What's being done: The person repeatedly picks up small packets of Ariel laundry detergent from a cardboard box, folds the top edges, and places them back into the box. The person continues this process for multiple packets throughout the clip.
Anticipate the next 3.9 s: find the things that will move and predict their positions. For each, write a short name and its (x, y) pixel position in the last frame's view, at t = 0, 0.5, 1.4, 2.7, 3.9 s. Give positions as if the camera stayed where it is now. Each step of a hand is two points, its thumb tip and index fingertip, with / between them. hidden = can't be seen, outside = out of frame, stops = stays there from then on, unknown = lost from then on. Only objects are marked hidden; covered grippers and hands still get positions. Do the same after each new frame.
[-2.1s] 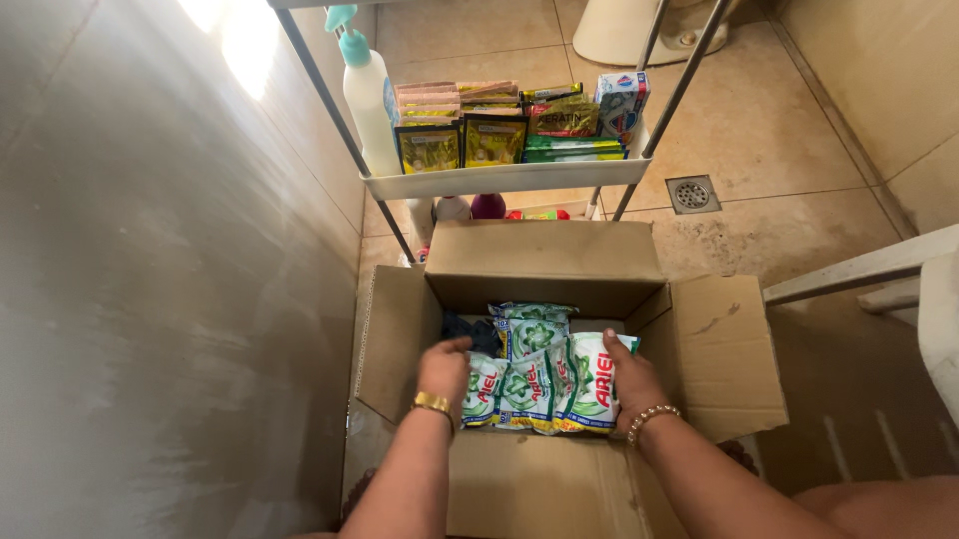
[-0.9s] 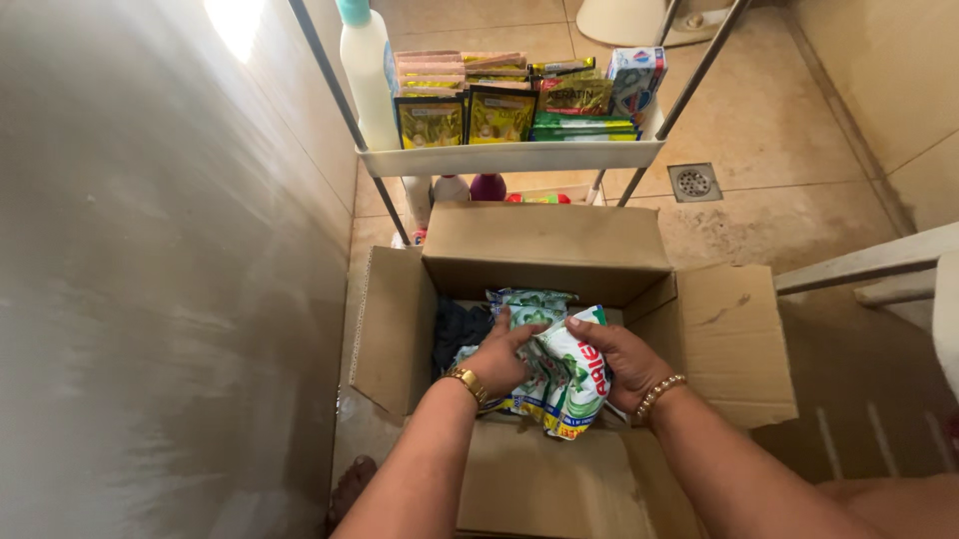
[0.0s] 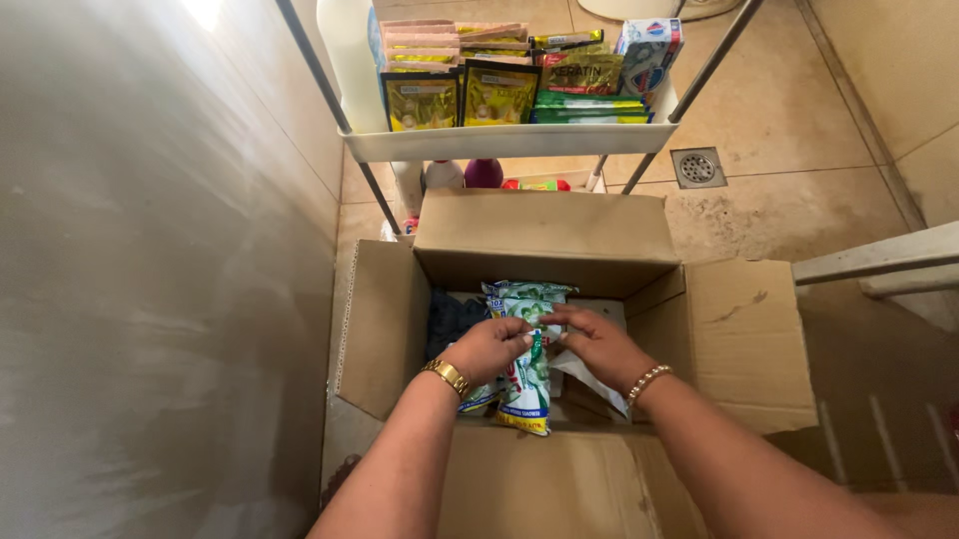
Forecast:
single Ariel detergent packet: hidden hidden hidden (512, 338) (511, 405)
left hand: (531, 342)/(532, 349) (536, 347)/(533, 344) (536, 341)/(531, 342) (504, 349)/(510, 332) (531, 383)/(538, 349)
right hand: (561, 341)/(544, 326) (551, 363)/(545, 345) (555, 344)/(549, 349) (558, 337)/(548, 330) (536, 369)/(536, 378)

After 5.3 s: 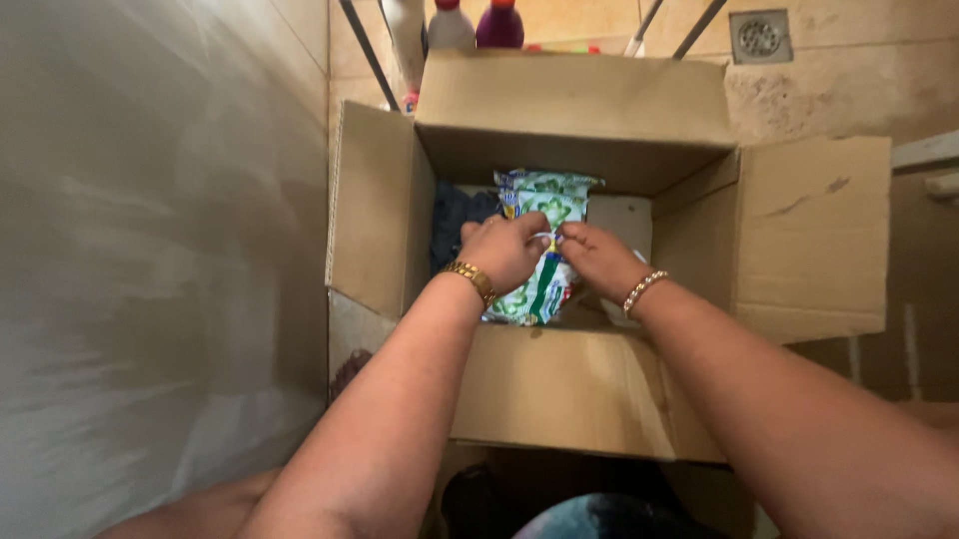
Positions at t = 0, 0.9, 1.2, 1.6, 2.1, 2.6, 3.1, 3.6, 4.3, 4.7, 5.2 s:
strip of Ariel detergent packets: (539, 292) (554, 292) (556, 296) (558, 294) (566, 292) (564, 286) (562, 286) (565, 288) stops
single Ariel detergent packet: (517, 299) (533, 303) (527, 305) (525, 303) (544, 307) (533, 301) (527, 290) (525, 296) (528, 286) (521, 288) (518, 292)
left hand: (544, 241)/(544, 234) (547, 241)/(548, 238) (546, 264)/(543, 259) (545, 256)/(547, 255) (543, 260)/(555, 256) (545, 243)/(545, 245) (542, 234)/(538, 236) (545, 266)/(541, 256) (551, 244)/(546, 244) (557, 258)/(542, 241) (546, 275)/(540, 261)
right hand: (560, 245)/(558, 254) (567, 239)/(564, 254) (563, 251)/(567, 266) (565, 249)/(572, 264) (562, 246)/(563, 261) (562, 241)/(553, 249) (556, 263)/(551, 257) (559, 269)/(562, 266) (561, 252)/(556, 251) (560, 277)/(561, 266) (567, 272)/(561, 270)

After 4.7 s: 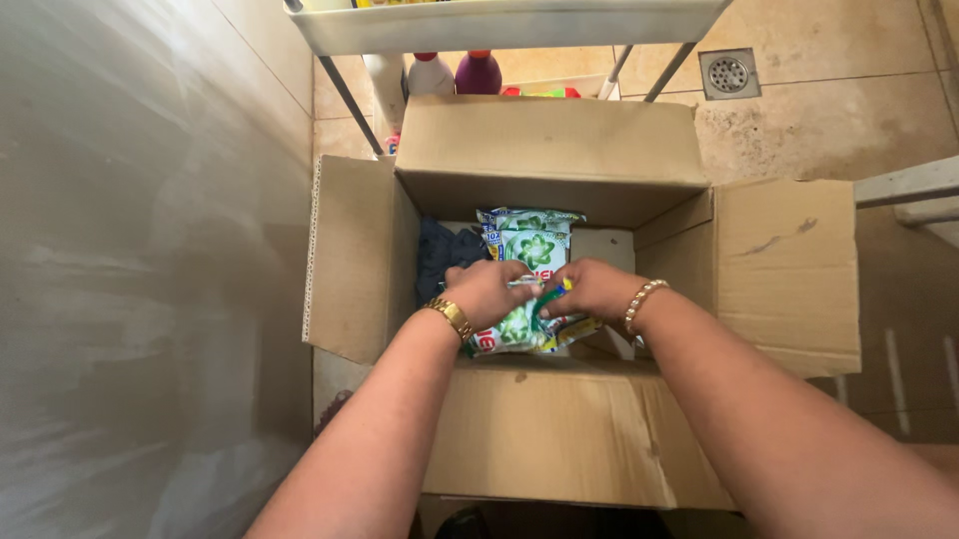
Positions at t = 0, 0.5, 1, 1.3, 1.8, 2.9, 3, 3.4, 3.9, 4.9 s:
left hand: (541, 297)/(526, 280) (530, 315)/(524, 300) (526, 302)/(523, 290) (527, 316)/(515, 286) (524, 318)/(519, 300) (521, 304)/(518, 289) (531, 312)/(518, 290) (532, 336)/(522, 316) (522, 306)/(525, 294) (527, 294)/(528, 285)

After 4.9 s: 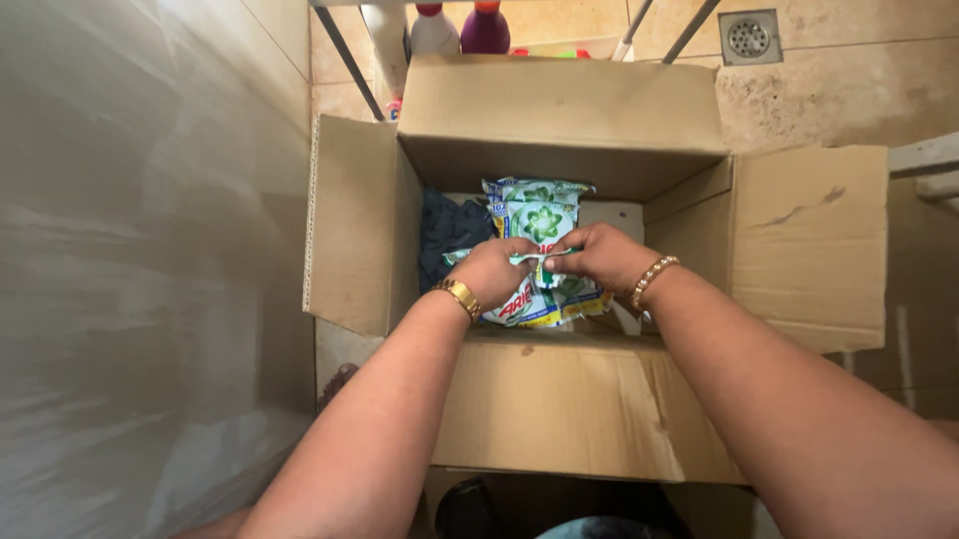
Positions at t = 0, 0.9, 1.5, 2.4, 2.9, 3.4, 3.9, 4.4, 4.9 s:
single Ariel detergent packet: (509, 298) (517, 295) (519, 291) (512, 288) (506, 301) (509, 300) (509, 300) (513, 280) (510, 277)
left hand: (534, 263)/(535, 254) (544, 303)/(533, 281) (527, 274)/(536, 251) (535, 254)/(538, 252) (541, 268)/(535, 274) (535, 267)/(536, 263) (548, 274)/(542, 266) (546, 236)/(543, 251) (536, 231)/(533, 241)
right hand: (547, 267)/(549, 267) (548, 296)/(554, 288) (547, 269)/(552, 274) (550, 256)/(553, 269) (564, 258)/(561, 273) (559, 256)/(555, 269) (548, 262)/(559, 279) (552, 234)/(542, 246) (542, 242)/(544, 257)

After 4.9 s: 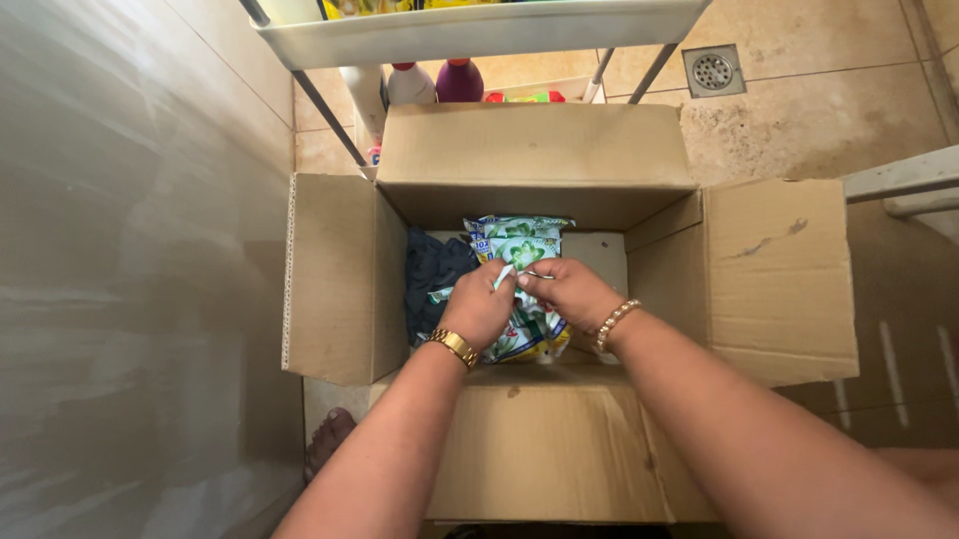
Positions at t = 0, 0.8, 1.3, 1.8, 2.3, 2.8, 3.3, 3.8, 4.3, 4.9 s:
strip of Ariel detergent packets: (530, 328) (527, 330) (524, 329) (528, 320) (501, 339) (517, 335) stops
single Ariel detergent packet: (491, 317) (490, 316) (490, 316) (481, 285) (478, 274) (530, 269) (539, 246) (538, 257) (526, 255) (523, 248)
left hand: (514, 272)/(512, 281) (506, 268)/(504, 273) (502, 264)/(503, 276) (459, 247)/(471, 256) (450, 227)/(486, 232) (501, 266)/(507, 240) (495, 256)/(489, 250) (503, 281)/(495, 271) (493, 281)/(481, 263) (488, 274)/(481, 265)
right hand: (522, 282)/(525, 296) (517, 288)/(518, 296) (521, 283)/(515, 292) (537, 272)/(528, 279) (510, 338)/(500, 334) (544, 265)/(532, 250) (567, 243)/(561, 239) (561, 272)/(555, 267) (552, 279)/(557, 268) (555, 269)/(569, 256)

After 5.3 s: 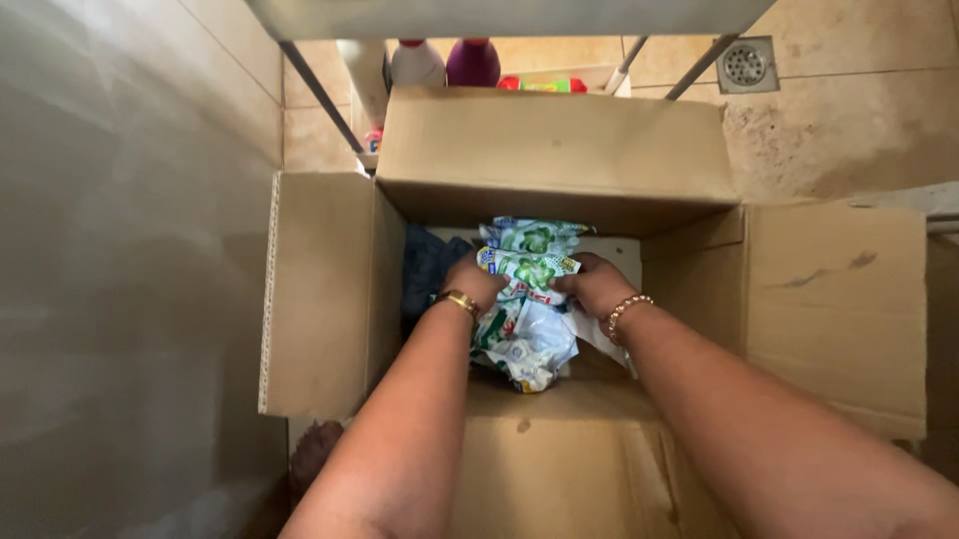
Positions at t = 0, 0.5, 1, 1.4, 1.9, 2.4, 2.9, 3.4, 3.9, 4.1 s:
strip of Ariel detergent packets: (524, 341) (524, 341) (524, 341) (524, 341) (500, 334) (527, 346) (542, 338) (550, 315) stops
single Ariel detergent packet: (529, 277) (529, 281) (532, 268) (524, 273) (539, 301) stops
left hand: (509, 279)/(487, 257) (502, 282)/(482, 252) (513, 285)/(492, 236) (484, 273)/(454, 242) (529, 392)/(547, 359) (531, 313)/(536, 299) (554, 308)/(547, 295) (507, 315)/(512, 271) (520, 318)/(512, 292) (520, 339)/(512, 323)
right hand: (551, 286)/(555, 263) (561, 281)/(576, 256) (556, 280)/(571, 245) (568, 277)/(594, 261) (568, 339)/(561, 321) (572, 342)/(556, 319) (549, 346)/(551, 332) (580, 335)/(560, 318) (594, 325)/(564, 302) (599, 326)/(570, 301)

